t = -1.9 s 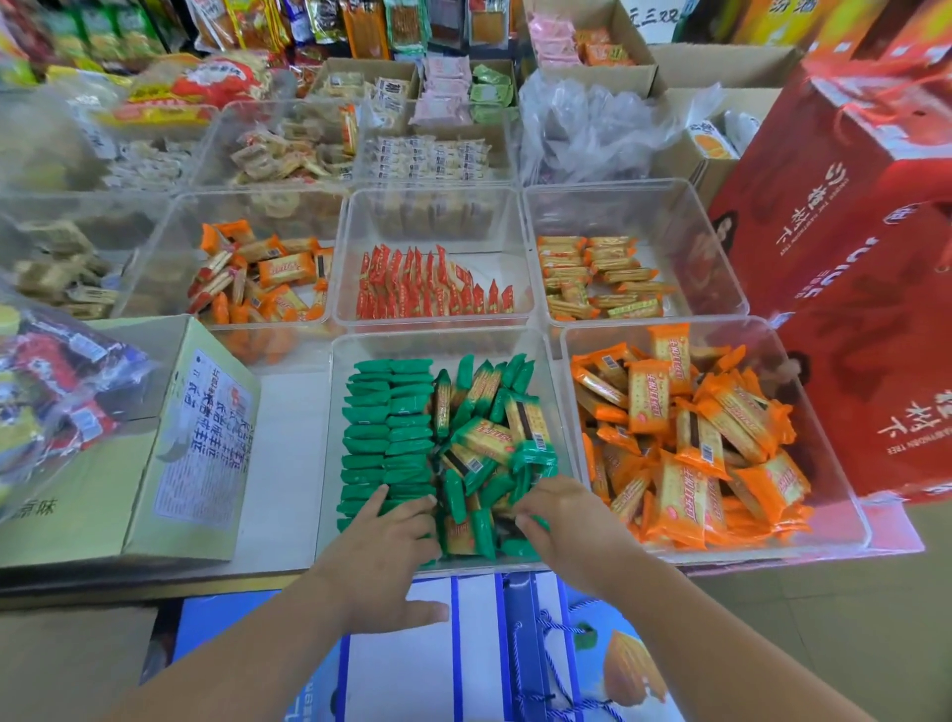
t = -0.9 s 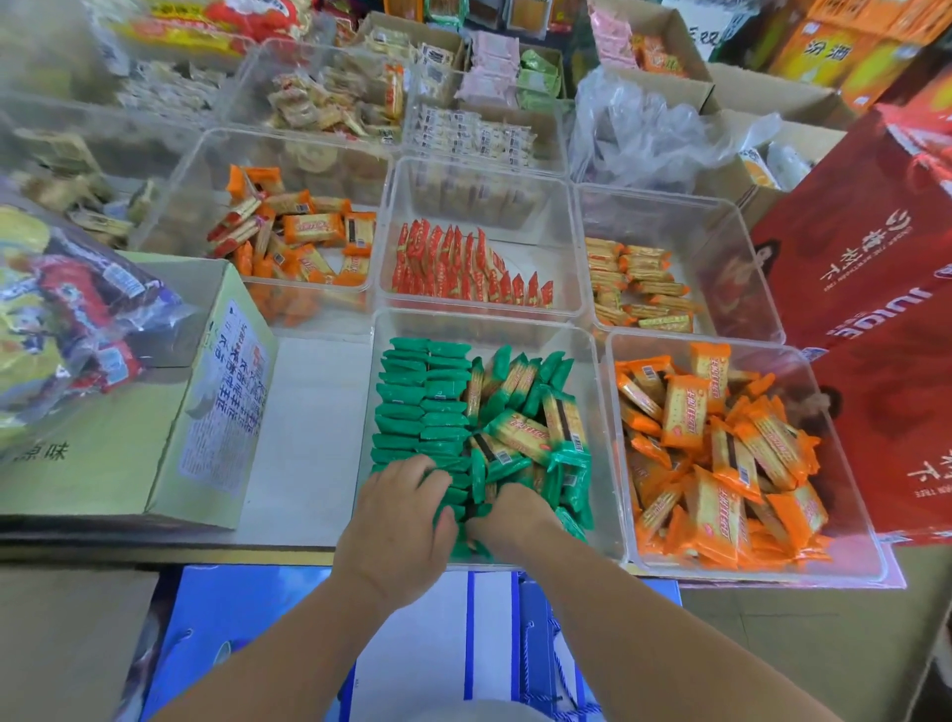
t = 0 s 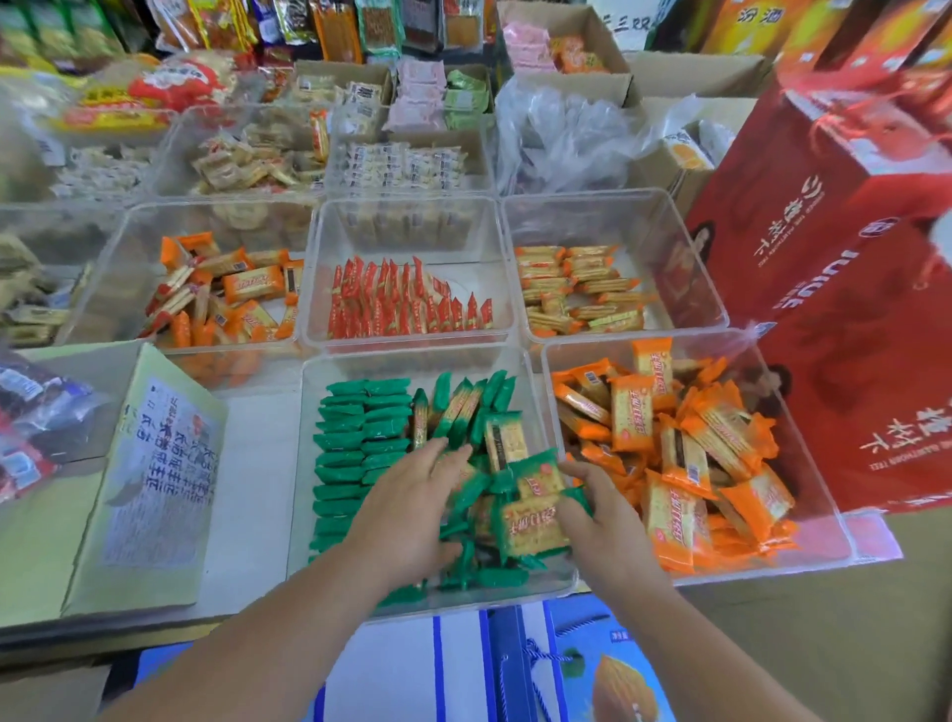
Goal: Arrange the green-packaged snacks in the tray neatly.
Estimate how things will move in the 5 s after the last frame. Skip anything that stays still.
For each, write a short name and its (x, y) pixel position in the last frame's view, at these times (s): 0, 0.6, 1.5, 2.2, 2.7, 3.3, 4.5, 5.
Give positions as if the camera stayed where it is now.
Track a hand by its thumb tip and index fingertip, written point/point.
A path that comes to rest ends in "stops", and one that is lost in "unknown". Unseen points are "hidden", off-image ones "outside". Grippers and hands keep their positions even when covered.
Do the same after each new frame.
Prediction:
green cracker packets, small stack: (533, 517) (540, 518) (541, 520) (556, 509) (542, 509) (350, 508) (340, 514) (340, 514)
green cracker packet with black stripe: (506, 442) (506, 442) (500, 446) (483, 444) (370, 436) (362, 433) stops
green cracker packet with red lettering: hidden hidden hidden (474, 487) (355, 411) (316, 428) stops
green cracker packet: hidden hidden hidden hidden hidden hidden (528, 490) (554, 525)
green cracker packet: hidden hidden hidden hidden hidden hidden (479, 533) (458, 557)
left hand: (465, 549)/(467, 439) (460, 558)/(480, 500) (463, 554)/(476, 484) (486, 512)/(473, 479) (378, 421)/(361, 407) (299, 490)/(275, 457) (465, 519)/(454, 500) (489, 541)/(466, 516)
right hand: (562, 499)/(555, 464) (571, 511)/(560, 470) (577, 510)/(561, 473) (587, 504)/(571, 475) (570, 501)/(562, 470) (364, 500)/(363, 472) (525, 498)/(533, 471) (556, 527)/(565, 521)

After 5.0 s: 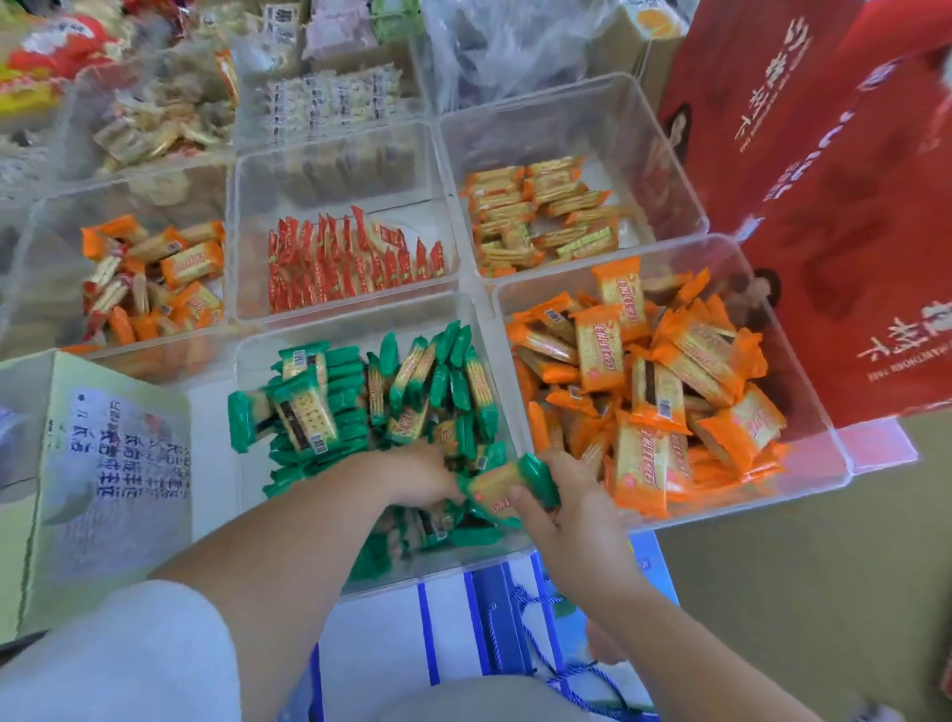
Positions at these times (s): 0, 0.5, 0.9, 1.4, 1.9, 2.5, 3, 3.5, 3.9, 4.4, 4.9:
green cracker packet: (509, 487) (511, 485) (515, 488) (429, 465) hidden hidden hidden hidden hidden hidden hidden
green cracker packet: (431, 521) (428, 529) (447, 525) (430, 545) (311, 492) (439, 460) (442, 452) (442, 452) (442, 452) (437, 456) (433, 459)
green cracker packet: hidden hidden hidden hidden hidden (473, 479) (472, 497) (462, 483) (456, 458) (410, 478) hidden
left hand: (461, 501)/(441, 477) (452, 539)/(440, 490) (439, 568)/(436, 520) (427, 590)/(417, 564) (327, 504)/(332, 499) (398, 485)/(421, 453) (412, 523)/(420, 490) (426, 588)/(433, 509) (416, 575)/(435, 534) (412, 581)/(409, 555) (418, 573)/(414, 499)
right hand: (512, 487)/(520, 481) (513, 478)/(522, 475) (525, 473)/(525, 476) (429, 465)/(421, 436) (422, 527)/(417, 508) (438, 530)/(420, 517) (472, 507)/(468, 469) (477, 493)/(480, 467) (457, 473)/(448, 434) (408, 481)/(399, 463) (449, 468)/(457, 459)

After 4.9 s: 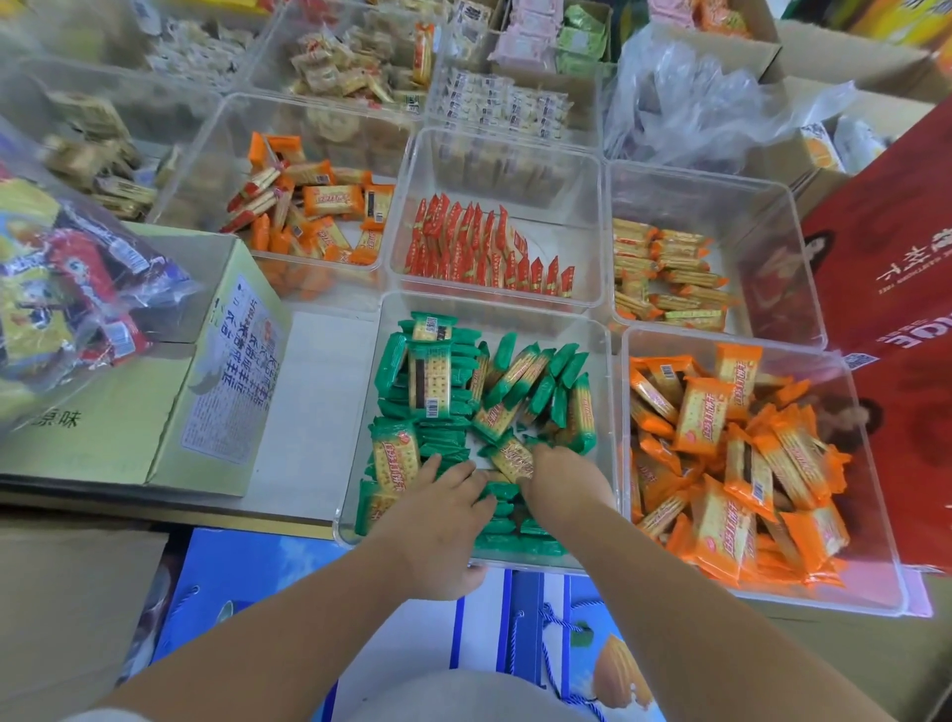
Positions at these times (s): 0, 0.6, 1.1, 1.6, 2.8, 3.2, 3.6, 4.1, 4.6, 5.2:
green cracker packets, small stack: (396, 460) (396, 460) (396, 460) (396, 460) (435, 486) (478, 507) (530, 476) (518, 422) (487, 430) hidden
left hand: (489, 558)/(495, 489) (486, 559)/(496, 511) (486, 560)/(485, 515) (507, 544)/(481, 501) (465, 522)/(443, 441) (483, 497)/(452, 459) (519, 447)/(513, 427) (499, 523)/(509, 456) (487, 530)/(477, 496) (497, 474)/(501, 429)
right hand: (530, 472)/(537, 467) (534, 473)/(528, 448) (515, 459)/(512, 432) (484, 468)/(478, 451) (488, 480)/(481, 449) (515, 496)/(521, 448) (541, 468)/(531, 461) (515, 433)/(526, 392) (480, 448)/(483, 405) (514, 422)/(502, 421)

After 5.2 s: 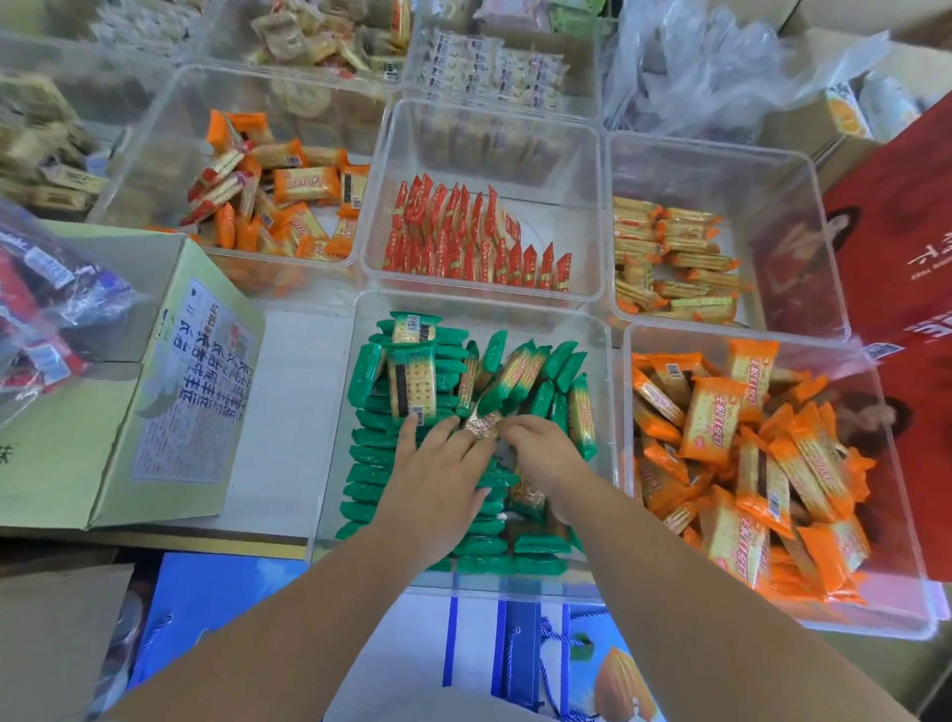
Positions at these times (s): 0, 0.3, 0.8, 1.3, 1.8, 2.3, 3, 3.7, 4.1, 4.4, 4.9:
green cracker packet pair: (509, 381) (506, 379) (502, 380) (500, 381) (513, 401) (497, 420) (476, 414) (469, 416) (478, 419) stops
left hand: (488, 489)/(492, 439) (469, 497)/(476, 451) (470, 488)/(480, 444) (465, 502)/(478, 451) (477, 482)/(486, 443) (485, 516)/(470, 479) (403, 538)/(391, 505) (398, 532)/(379, 472) stops
right hand: (506, 430)/(493, 427) (497, 421)/(500, 414) (482, 415)/(481, 427) (473, 411)/(481, 415) (496, 434)/(500, 402) (500, 437)/(492, 408) (465, 421)/(471, 403) (472, 400)/(472, 403) (465, 405)/(492, 405) (490, 400)/(508, 414) (488, 419)/(481, 453)

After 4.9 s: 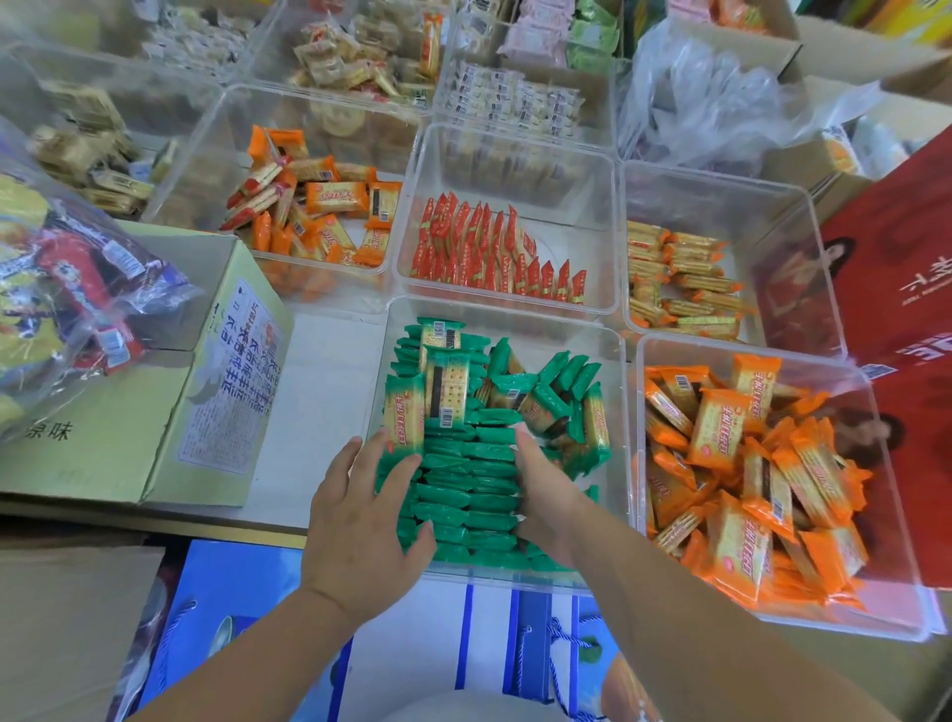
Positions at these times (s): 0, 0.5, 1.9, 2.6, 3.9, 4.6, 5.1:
green cracker packet with black stripe: (446, 390) (446, 390) (446, 390) (446, 390) (446, 390) (450, 390) (514, 322)
left hand: (425, 521)/(407, 466) (424, 521)/(404, 464) (446, 461)/(409, 398) (446, 466)/(409, 401) (447, 465)/(409, 402) (435, 448)/(393, 391) (408, 443)/(399, 403)
right hand: (511, 420)/(498, 455) (481, 463)/(508, 478) (538, 413)/(489, 363) (521, 404)/(500, 355) (494, 406)/(496, 353) (471, 357)/(482, 326) (520, 318)/(524, 294)

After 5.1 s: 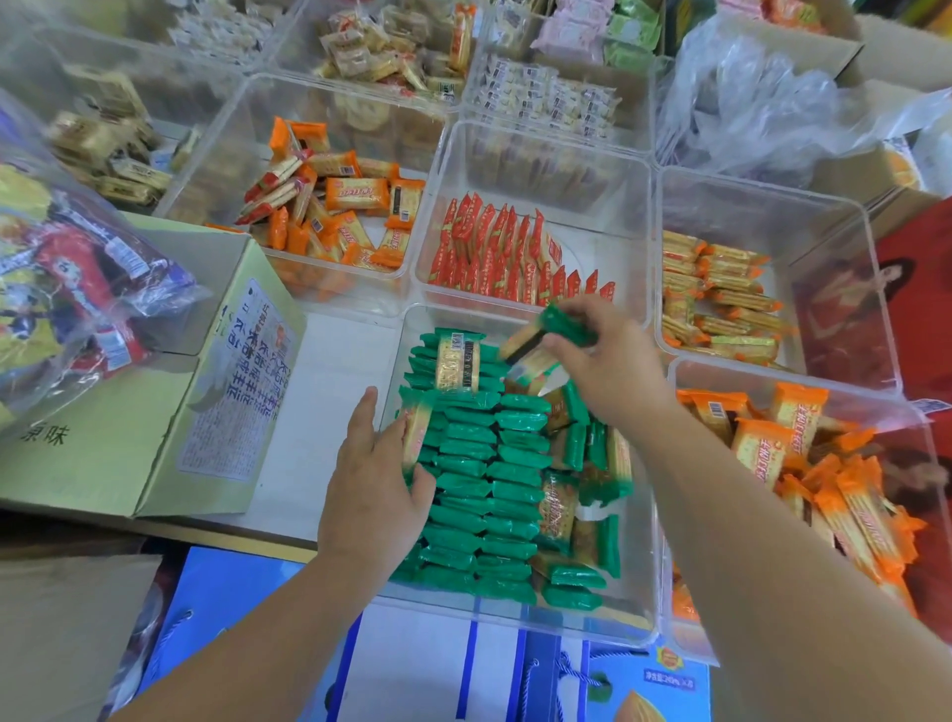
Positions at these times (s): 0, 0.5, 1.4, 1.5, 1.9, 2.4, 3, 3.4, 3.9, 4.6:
green cracker packet with black stripe: (538, 341) (522, 383) hidden hidden hidden hidden hidden hidden hidden hidden
green cracker packet with red lettering: (415, 435) (419, 423) (471, 346) (514, 332) (544, 361) (526, 359) hidden hidden hidden hidden
left hand: (418, 462)/(410, 418) (404, 446)/(405, 427) (471, 375)/(469, 361) (505, 355)/(511, 338) (514, 361)/(517, 362) (497, 377)/(493, 340) (459, 432)/(428, 356) (464, 436)/(430, 361) (465, 432)/(433, 365) (589, 683)/(595, 577)
right hand: (545, 335)/(551, 310) (523, 395)/(517, 376) (513, 411)/(533, 370) (513, 411)/(532, 372) (517, 416)/(532, 373) (541, 394)/(546, 347) (517, 380)/(531, 354) (514, 391)/(544, 350) (559, 459)/(560, 427) (611, 569)/(621, 517)

